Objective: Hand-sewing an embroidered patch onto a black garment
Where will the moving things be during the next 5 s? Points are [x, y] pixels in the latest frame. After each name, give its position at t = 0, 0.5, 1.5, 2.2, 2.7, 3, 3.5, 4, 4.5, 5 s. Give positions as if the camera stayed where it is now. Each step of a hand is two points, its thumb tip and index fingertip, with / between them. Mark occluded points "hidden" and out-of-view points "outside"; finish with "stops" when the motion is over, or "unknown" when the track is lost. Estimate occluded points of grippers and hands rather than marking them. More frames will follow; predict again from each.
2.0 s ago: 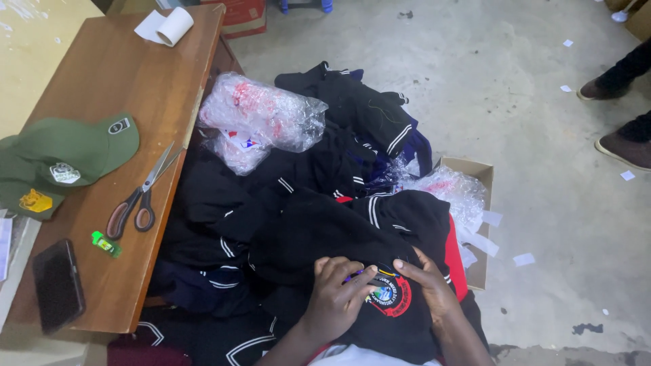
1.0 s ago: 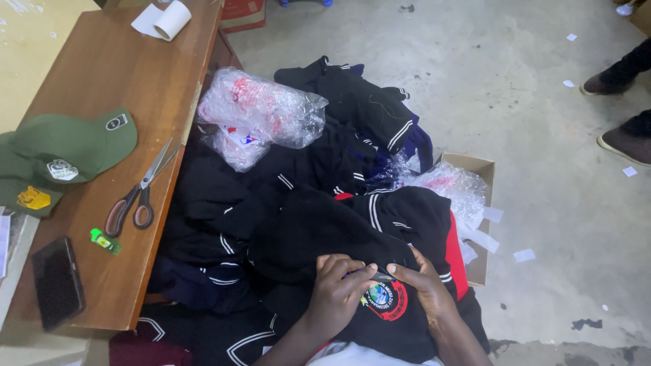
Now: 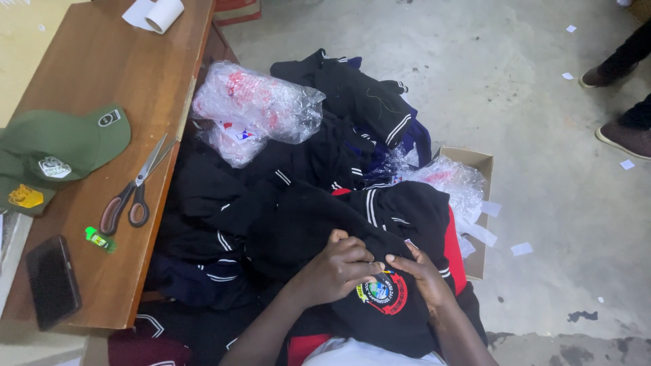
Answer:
purple thread snips: [370, 265] [370, 265] [369, 302] [370, 300] [371, 298] [373, 300] [371, 294] [371, 293] [362, 295] [362, 296]
left hand: [374, 276]/[380, 270] [379, 279]/[384, 268] [382, 302]/[373, 283] [386, 300]/[378, 283] [386, 300]/[378, 282] [389, 302]/[382, 281] [382, 297]/[376, 281] [382, 294]/[378, 281] [375, 294]/[365, 279] [375, 294]/[367, 279]
right hand: [389, 255]/[400, 238] [389, 256]/[403, 241] [402, 260]/[390, 240] [400, 257]/[395, 247] [402, 258]/[395, 247] stops

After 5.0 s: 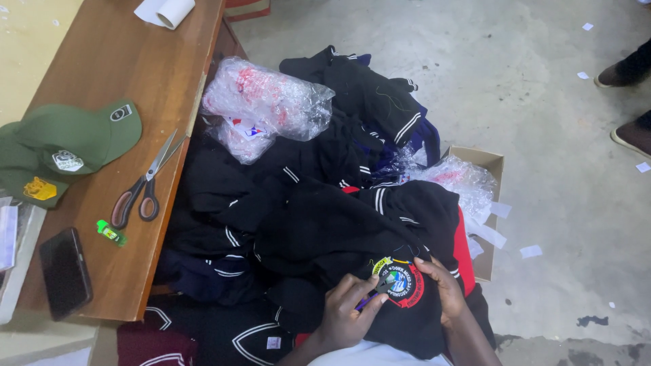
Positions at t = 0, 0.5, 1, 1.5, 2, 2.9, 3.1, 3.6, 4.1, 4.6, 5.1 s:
right hand: [415, 260]/[406, 249] [416, 260]/[405, 250] [415, 260]/[406, 257] [415, 260]/[406, 254] [415, 260]/[405, 254] [415, 261]/[406, 258] [415, 261]/[408, 257] [415, 261]/[412, 256] [417, 262]/[417, 257] [417, 262]/[409, 260] [419, 268]/[413, 262]

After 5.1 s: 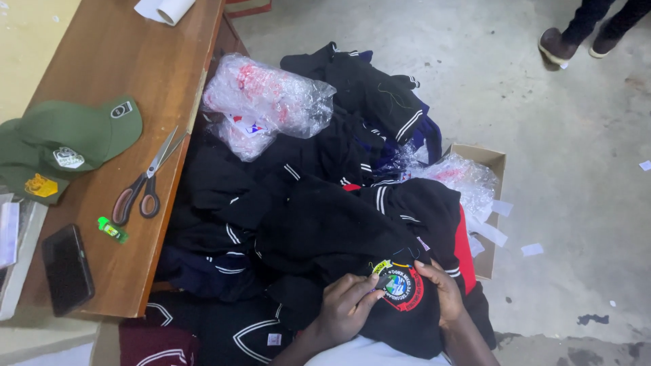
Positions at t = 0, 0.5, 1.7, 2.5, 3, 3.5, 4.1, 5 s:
purple thread snips: [372, 289] [370, 295] [372, 289] [370, 288] [368, 275] [362, 262] [369, 260] [369, 255]
left hand: [382, 292]/[376, 278] [383, 297]/[376, 279] [381, 292]/[376, 276] [381, 291]/[376, 276] [377, 284]/[380, 268] [370, 272]/[379, 260] [372, 263]/[381, 263] [375, 260]/[384, 260]
right hand: [420, 268]/[414, 261] [419, 263]/[409, 257] [418, 263]/[409, 261] [421, 266]/[418, 261] [416, 268]/[405, 250] [417, 267]/[410, 250] [415, 268]/[408, 256] [414, 266]/[403, 254]

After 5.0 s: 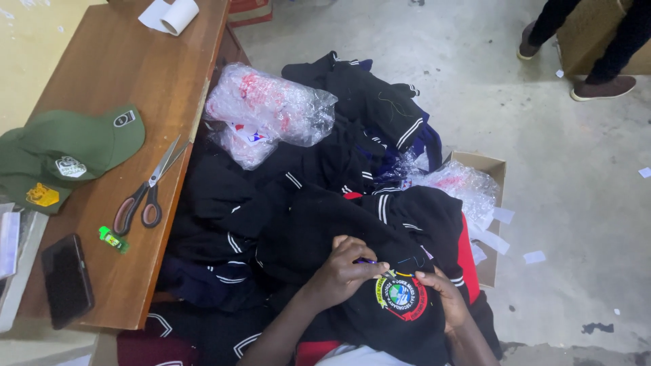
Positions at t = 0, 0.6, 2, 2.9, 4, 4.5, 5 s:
purple thread snips: [372, 263] [367, 289] [368, 288] [367, 284] [367, 302] stops
left hand: [378, 269]/[388, 269] [376, 291]/[371, 274] [377, 288]/[373, 272] [377, 281]/[374, 270] [383, 299]/[373, 283] stops

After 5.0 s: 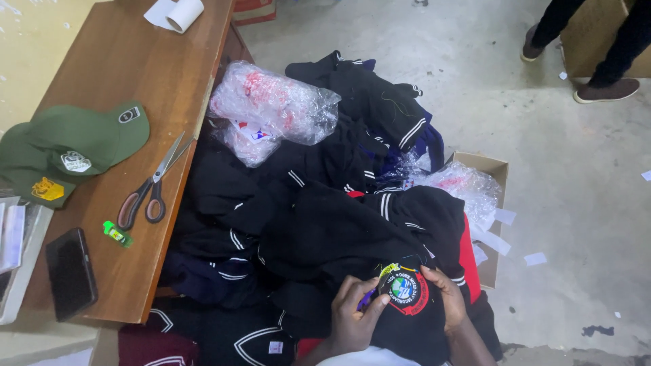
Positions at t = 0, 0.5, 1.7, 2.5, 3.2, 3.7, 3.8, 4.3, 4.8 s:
purple thread snips: [370, 298] [375, 295] [376, 305] [375, 307] [374, 304] [383, 297] [384, 296] [374, 299] [375, 299]
right hand: [421, 269]/[409, 265] [421, 269]/[399, 278] [423, 264]/[407, 268] [422, 264]/[405, 272] stops

